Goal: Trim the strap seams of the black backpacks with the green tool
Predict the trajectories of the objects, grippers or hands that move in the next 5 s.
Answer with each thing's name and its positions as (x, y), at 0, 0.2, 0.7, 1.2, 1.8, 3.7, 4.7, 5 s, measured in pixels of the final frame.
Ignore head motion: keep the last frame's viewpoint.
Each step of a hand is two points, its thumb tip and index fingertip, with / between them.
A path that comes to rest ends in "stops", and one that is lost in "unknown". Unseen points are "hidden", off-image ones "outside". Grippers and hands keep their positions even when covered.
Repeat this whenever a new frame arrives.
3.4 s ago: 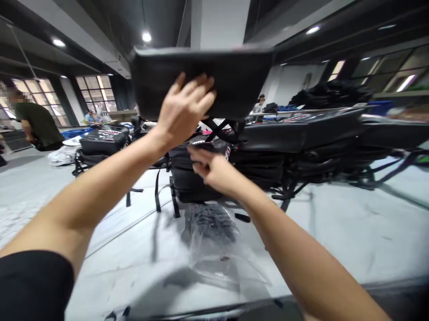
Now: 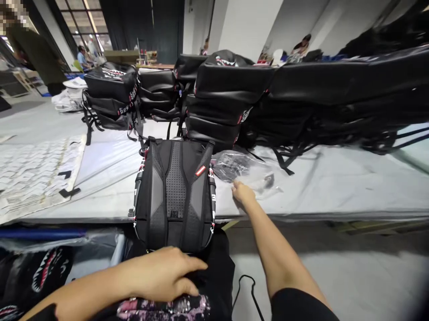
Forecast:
black shark-print backpack: (174, 194) (175, 197) (184, 183) (199, 184) (193, 187) (216, 240) (224, 162) (224, 159)
green pen-shaped tool: hidden hidden (241, 206) (231, 197) (240, 199) hidden hidden hidden
left hand: (282, 290)/(293, 269) (272, 205)/(274, 192) (265, 227)/(264, 207) (279, 166)/(280, 168) (276, 181)/(277, 176) (292, 197)/(295, 197) (281, 192)/(275, 194) (277, 195)/(271, 197)
right hand: (314, 186)/(314, 183) (313, 180)/(312, 173) (286, 191)/(296, 186) (289, 197)/(288, 190) (286, 195)/(285, 189) (293, 196)/(295, 194) (293, 213)/(295, 213) (287, 200)/(296, 197)

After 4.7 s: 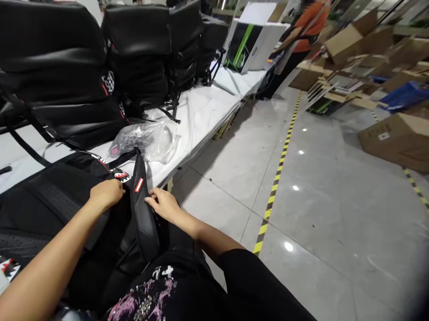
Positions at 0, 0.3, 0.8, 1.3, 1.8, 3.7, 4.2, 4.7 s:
black shark-print backpack: (70, 227) (68, 223) (35, 267) outside outside (175, 261) outside outside
left hand: (203, 189)/(200, 194) (202, 194)/(199, 199) (205, 199)/(205, 205) (201, 184)/(203, 192) (206, 185)/(207, 194) unknown
right hand: (225, 197)/(228, 194) (214, 191)/(220, 181) (218, 191)/(223, 180) (220, 189)/(225, 177) (216, 186)/(223, 170) (166, 208)/(162, 200) (223, 184)/(227, 183) (223, 213)/(220, 214)

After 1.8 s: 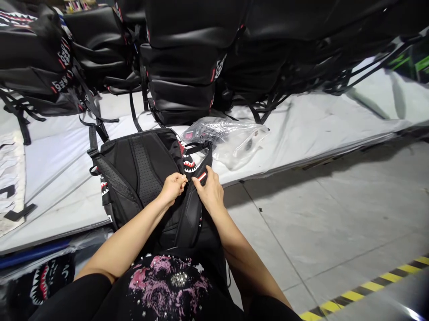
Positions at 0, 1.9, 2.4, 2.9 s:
black shark-print backpack: (147, 187) (220, 213) (146, 255) (149, 208)
right hand: (275, 175)/(287, 164) (231, 172)/(230, 163) (285, 178)/(286, 179) (272, 204)/(267, 201)

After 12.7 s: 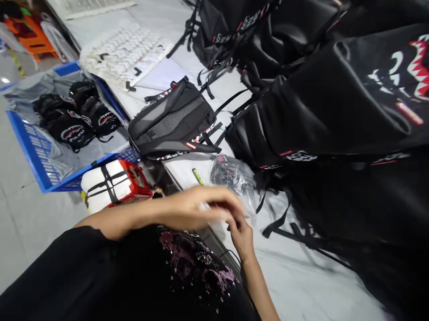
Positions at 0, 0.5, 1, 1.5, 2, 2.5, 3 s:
black shark-print backpack: (173, 122) (192, 98) (193, 90) (198, 88) (200, 88) (199, 91) (202, 92)
small dark thread snips: hidden (224, 172) (202, 121) (203, 119) (209, 121) (209, 125) (210, 126)
left hand: (301, 212)/(309, 211) (259, 138)/(265, 134) (258, 141)/(260, 141) (257, 144)/(259, 147) (264, 140)/(266, 142) (268, 139)/(269, 140) (274, 140)/(271, 141)

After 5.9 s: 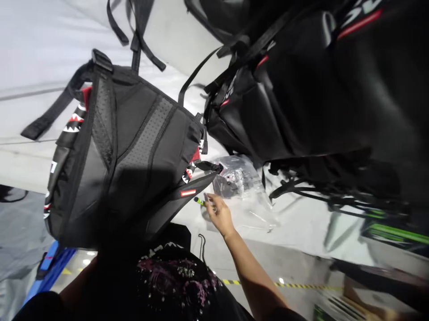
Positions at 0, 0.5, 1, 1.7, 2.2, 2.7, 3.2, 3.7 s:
black shark-print backpack: hidden (18, 211) (32, 281) (132, 279) (129, 301) (115, 312) (89, 281) (108, 264)
green pen-shaped tool: (201, 202) (195, 194) (122, 241) (182, 233) (195, 242) (213, 234) (188, 198) (201, 200)
right hand: (289, 201)/(287, 194) (277, 199)/(280, 192) (236, 214)/(226, 209) (249, 214)/(245, 205) (247, 223)/(244, 213) (270, 227)/(277, 202) (275, 215)/(272, 207) (277, 217)/(274, 211)

